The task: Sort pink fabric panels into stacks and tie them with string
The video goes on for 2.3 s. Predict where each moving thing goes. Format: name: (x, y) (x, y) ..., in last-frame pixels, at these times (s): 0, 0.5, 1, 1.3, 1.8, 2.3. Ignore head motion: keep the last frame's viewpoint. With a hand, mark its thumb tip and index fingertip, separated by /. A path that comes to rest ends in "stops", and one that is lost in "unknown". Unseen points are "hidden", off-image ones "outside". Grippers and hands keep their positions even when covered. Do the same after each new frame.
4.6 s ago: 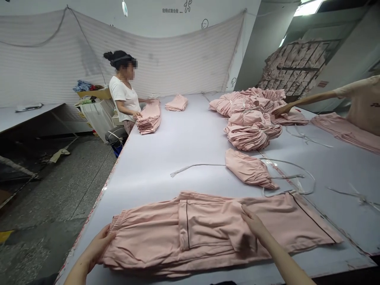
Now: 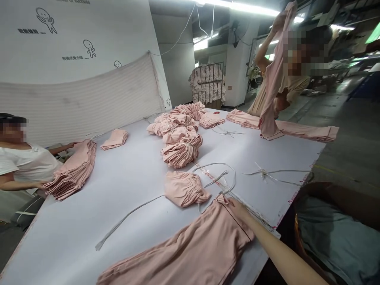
pink pants with dark piping: (184, 255) (188, 250) (209, 206) stops
pink pants with dark piping: (185, 188) (185, 188) (186, 187) (182, 187) (178, 197) (174, 196)
right hand: (229, 204)/(225, 204) (229, 199)/(228, 203) (194, 178)/(196, 179) (174, 196)/(172, 196) (197, 190)/(199, 191) unknown

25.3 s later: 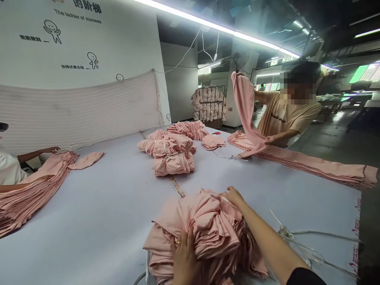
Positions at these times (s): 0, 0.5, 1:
bundle of folded pink pants: (199, 236) (193, 239) (188, 244)
left hand: (195, 258)/(192, 227) (181, 270)/(182, 242) (166, 253)/(159, 235)

